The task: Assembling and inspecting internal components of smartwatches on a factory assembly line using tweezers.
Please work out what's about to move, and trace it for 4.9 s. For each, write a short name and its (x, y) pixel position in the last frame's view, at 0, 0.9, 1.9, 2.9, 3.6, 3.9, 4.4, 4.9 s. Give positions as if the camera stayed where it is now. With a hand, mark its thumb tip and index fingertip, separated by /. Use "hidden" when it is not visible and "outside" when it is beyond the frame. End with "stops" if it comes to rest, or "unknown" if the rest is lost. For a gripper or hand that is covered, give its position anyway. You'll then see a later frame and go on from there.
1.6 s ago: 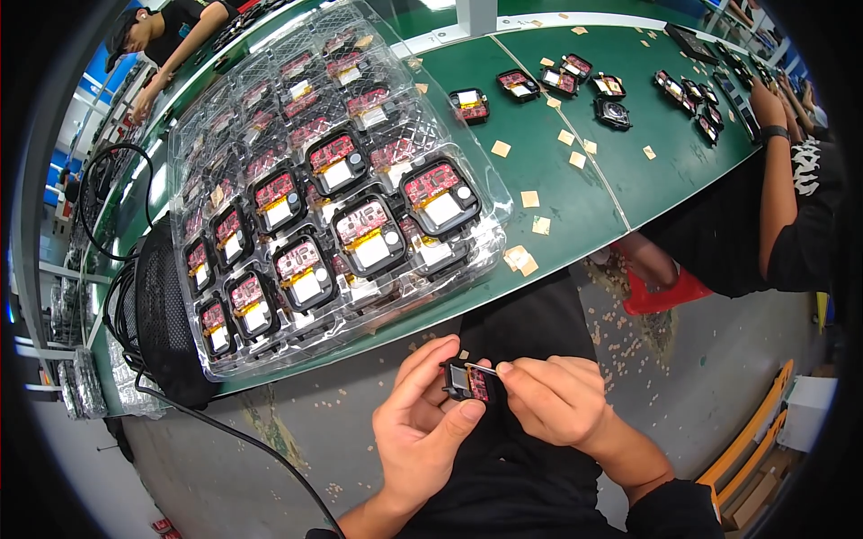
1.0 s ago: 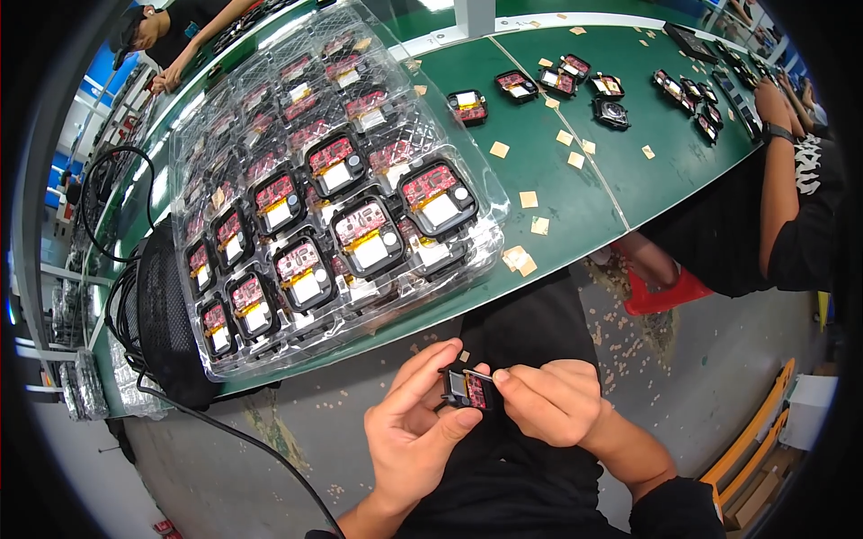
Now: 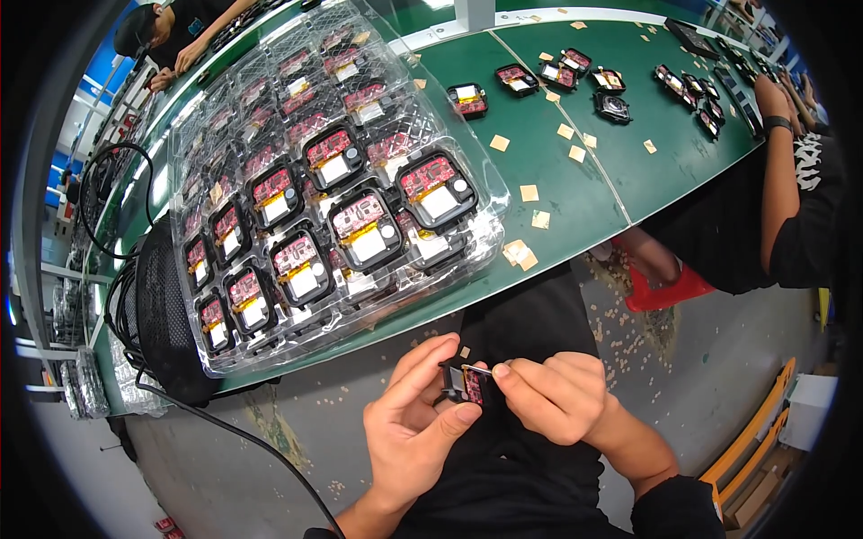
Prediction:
metal tweezers: (483, 372) (484, 371) (484, 389) (487, 378) (489, 375) (545, 339) (565, 128) (561, 139)
black smartwatch case with red circuit board: (464, 384) (463, 383) (456, 400) (462, 394) (466, 388) (448, 406) (409, 224) (411, 143)
left hand: (478, 406)/(450, 341) (477, 409)/(460, 344) (443, 412)/(459, 358) (463, 415)/(451, 353) (471, 412)/(454, 349) (459, 442)/(440, 365) (441, 266)/(394, 209) (449, 163)/(407, 120)
right hand: (510, 381)/(503, 364) (513, 381)/(503, 365) (511, 397)/(507, 384) (519, 386)/(513, 374) (519, 386)/(511, 372) (559, 345)/(559, 328) (575, 147)/(568, 134) (574, 161)/(569, 146)

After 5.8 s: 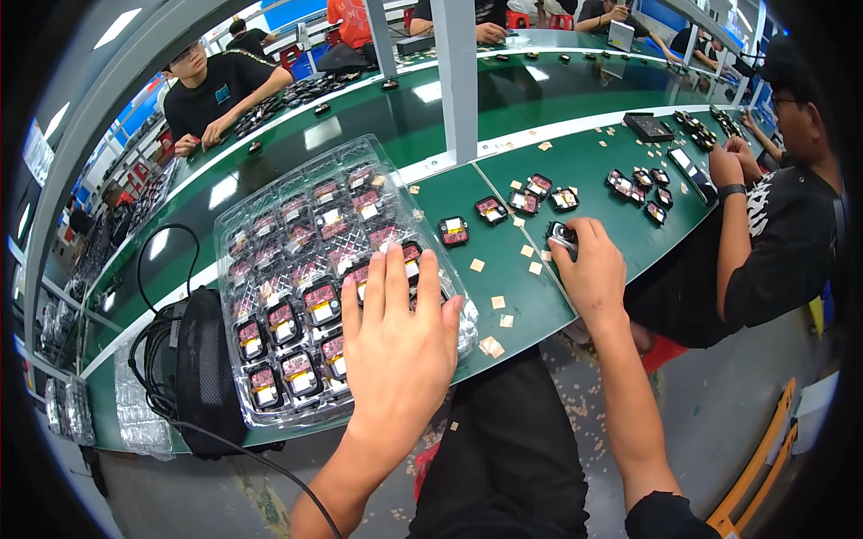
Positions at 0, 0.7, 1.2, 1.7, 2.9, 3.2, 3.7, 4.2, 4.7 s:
metal tweezers: hidden (586, 300) (546, 373) (481, 422) (467, 429) (469, 433) (470, 433) (478, 424) hidden
black smartwatch case with red circuit board: (562, 237) (536, 309) (491, 396) (447, 442) (454, 442) (452, 443) (453, 444) (428, 462) (243, 350)
left hand: (445, 301)/(421, 255) (444, 306)/(421, 260) (469, 366)/(465, 323) (467, 470)/(442, 416) (468, 464)/(445, 414) (467, 464)/(444, 413) (468, 465)/(446, 414) (442, 501)/(421, 437) (273, 357)/(225, 340)
right hand: (556, 241)/(571, 227) (553, 283)/(542, 318) (510, 360)/(481, 375) (466, 447)/(472, 398) (493, 440)/(482, 420) (494, 433)/(485, 422) (496, 436)/(486, 422) (499, 419)/(485, 409) (463, 267)/(467, 238)

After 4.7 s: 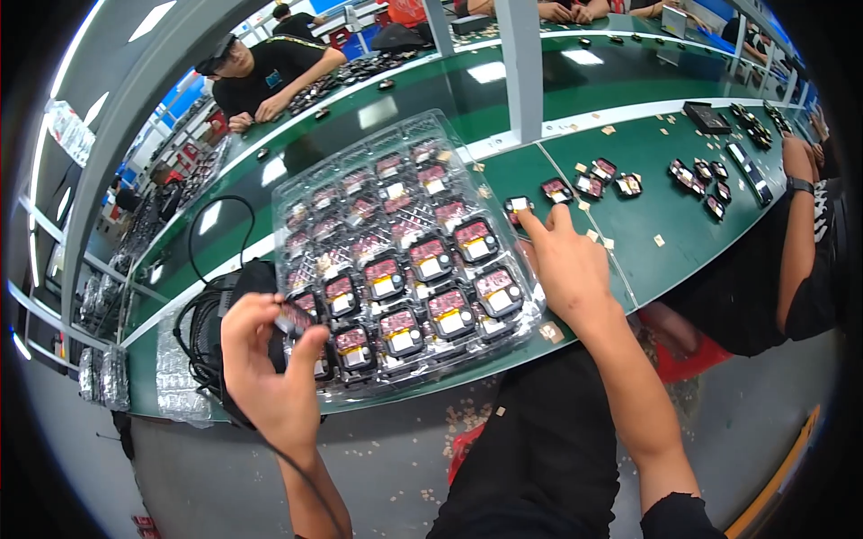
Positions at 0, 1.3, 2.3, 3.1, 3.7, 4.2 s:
metal tweezers: hidden hidden (552, 476) (503, 424) stops
black smartwatch case with red circuit board: (294, 321) hidden (301, 264) stops
black smartwatch case with red circuit board: (519, 209) (537, 245) (501, 438) (487, 432) stops
left hand: (325, 328)/(275, 310) (343, 295)/(302, 261) (485, 470)/(496, 408) (480, 458)/(477, 410) stops
right hand: (523, 247)/(529, 217) (531, 263)/(543, 250) (504, 473)/(524, 427) (524, 430)/(519, 417) stops

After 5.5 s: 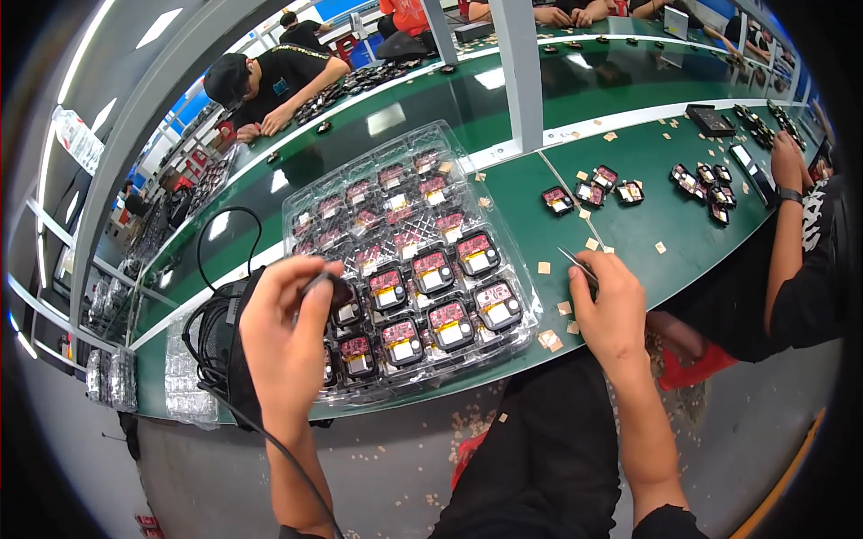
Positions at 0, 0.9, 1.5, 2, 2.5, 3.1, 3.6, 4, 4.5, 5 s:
metal tweezers: (578, 264) (560, 243) (553, 332) (536, 423) (515, 421) (519, 423) stops
black smartwatch case with red circuit board: (328, 287) (342, 254) stops
black smartwatch case with red circuit board: (557, 201) (568, 226) (534, 416) (507, 439) (493, 424) (498, 427) (497, 428) (493, 430) (496, 429) (501, 428)
left hand: (323, 285)/(322, 263) (344, 274)/(336, 249) (529, 441)/(554, 447) (522, 454)/(511, 418) (475, 448)/(491, 402) (478, 446)/(495, 405) (480, 445)/(495, 406) (474, 447)/(491, 406) (479, 445)/(493, 406) (484, 443)/(499, 405)
right hand: (579, 268)/(584, 259) (558, 259)/(574, 238) (535, 434)/(540, 415) (540, 435)/(517, 425) (532, 430)/(533, 416) (532, 429)/(533, 416) (533, 432)/(535, 419) (530, 434)/(534, 419) (534, 433)/(536, 419) (537, 434)/(539, 420)

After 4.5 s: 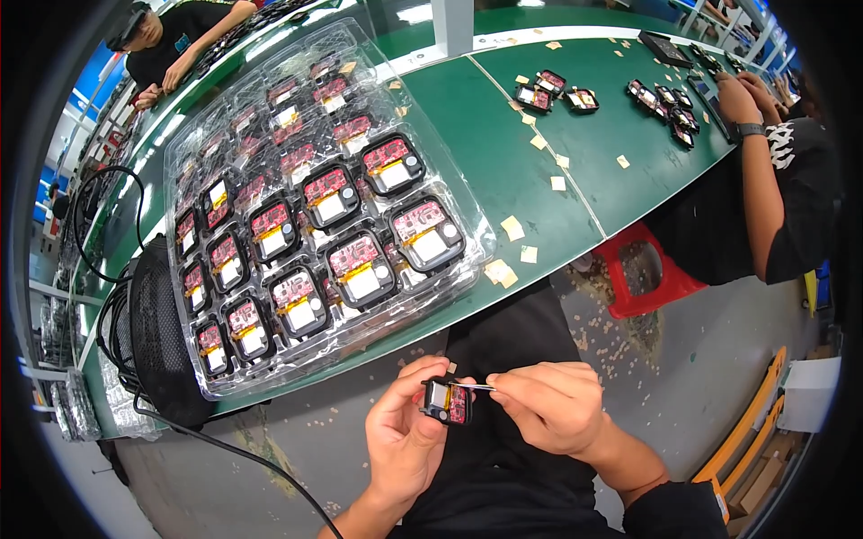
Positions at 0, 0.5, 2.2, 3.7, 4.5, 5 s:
metal tweezers: (477, 387) (480, 386) (529, 138) (517, 369) (493, 375) (485, 372)
black smartwatch case with red circuit board: (446, 402) (452, 399) (253, 169) stops
black smartwatch case with red circuit board: (533, 97) (533, 97) (535, 126) (483, 388) (469, 391) (465, 385)
left hand: (428, 425)/(437, 366) (434, 421)/(444, 365) (248, 161)/(241, 135) (494, 426)/(475, 348) (492, 413)/(464, 357) (470, 416)/(452, 351)
right hand: (494, 393)/(494, 378) (497, 393)/(498, 378) (532, 144)/(549, 129) (502, 425)/(522, 356) (505, 384)/(508, 367) (514, 382)/(507, 366)

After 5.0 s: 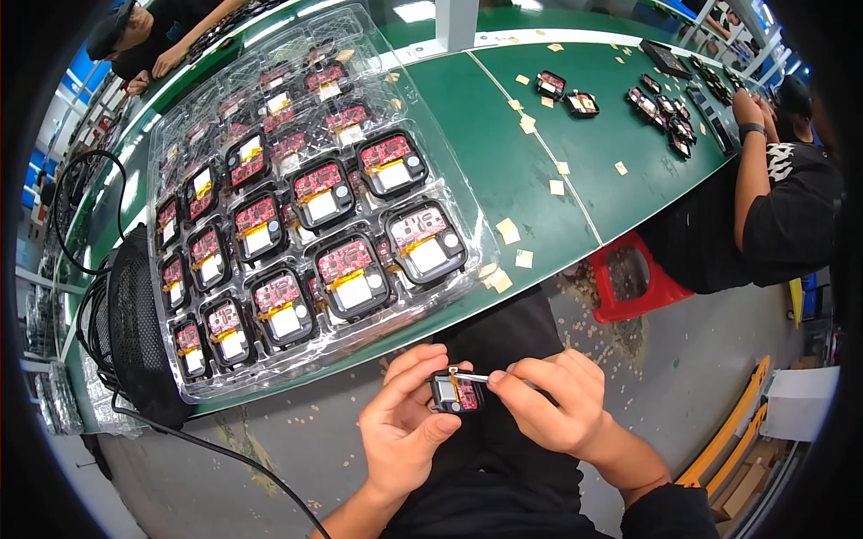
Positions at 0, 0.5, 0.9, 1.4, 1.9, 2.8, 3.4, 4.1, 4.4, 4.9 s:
metal tweezers: (475, 377) (477, 380) (474, 382) (565, 183) (568, 133) (573, 291) (546, 451) (480, 390) (484, 388) (490, 385)
black smartwatch case with red circuit board: (456, 392) (457, 398) (456, 397) (397, 466) (276, 165) (307, 133) stops
black smartwatch case with red circuit board: (581, 104) (581, 104) (581, 104) (581, 104) (580, 127) (581, 193) (492, 439) (463, 406) (468, 405) (475, 403)
left hand: (460, 423)/(442, 355) (454, 427)/(443, 357) (450, 423)/(441, 357) (406, 514)/(364, 410) (256, 153)/(265, 119) (422, 301)/(408, 261) (442, 416)/(507, 410) (457, 438)/(442, 366) (468, 439)/(451, 370) (478, 436)/(460, 369)
right hand: (505, 388)/(498, 373) (493, 389)/(500, 374) (496, 388)/(495, 377) (565, 210)/(577, 186) (566, 138)/(587, 133) (565, 219)/(591, 196) (505, 444)/(504, 402) (508, 398)/(501, 383) (511, 395)/(503, 381) (504, 392)/(507, 383)

